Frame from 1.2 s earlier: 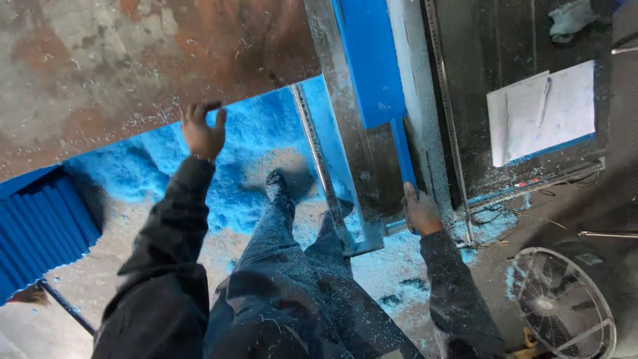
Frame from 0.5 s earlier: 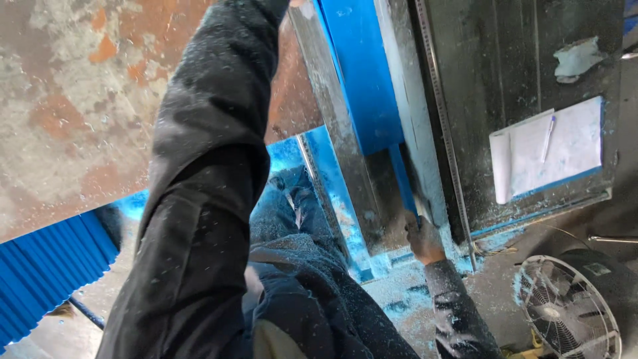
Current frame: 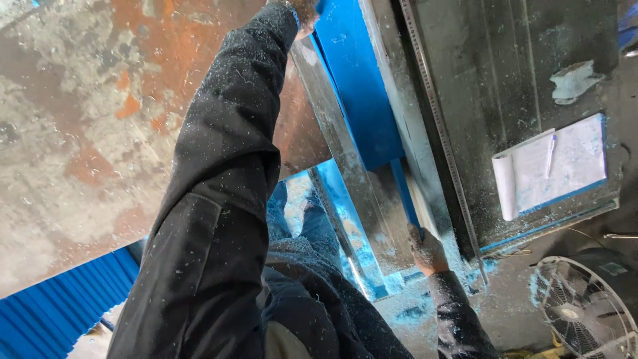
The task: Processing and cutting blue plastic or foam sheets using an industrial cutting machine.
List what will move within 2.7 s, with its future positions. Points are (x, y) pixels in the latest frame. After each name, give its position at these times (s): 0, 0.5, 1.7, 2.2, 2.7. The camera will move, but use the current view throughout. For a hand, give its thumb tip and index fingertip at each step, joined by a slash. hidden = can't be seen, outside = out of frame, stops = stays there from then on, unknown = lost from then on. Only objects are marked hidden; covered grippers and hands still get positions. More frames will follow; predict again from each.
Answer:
blue plastic push stick: (405, 194) (406, 183) (372, 69) (232, 142) (241, 204)
wide blue plastic sheet: (357, 82) (359, 73) outside outside outside
long narrow blue plastic strip: hidden (324, 59) (285, 6) (269, 55) (254, 98)
left hand: (244, 20)/(239, 2) (236, 19)/outside outside unknown
right hand: (409, 229)/(412, 244) (409, 219)/(414, 228) (380, 99)/(400, 117) (249, 154)/(268, 165) (252, 246)/(263, 255)

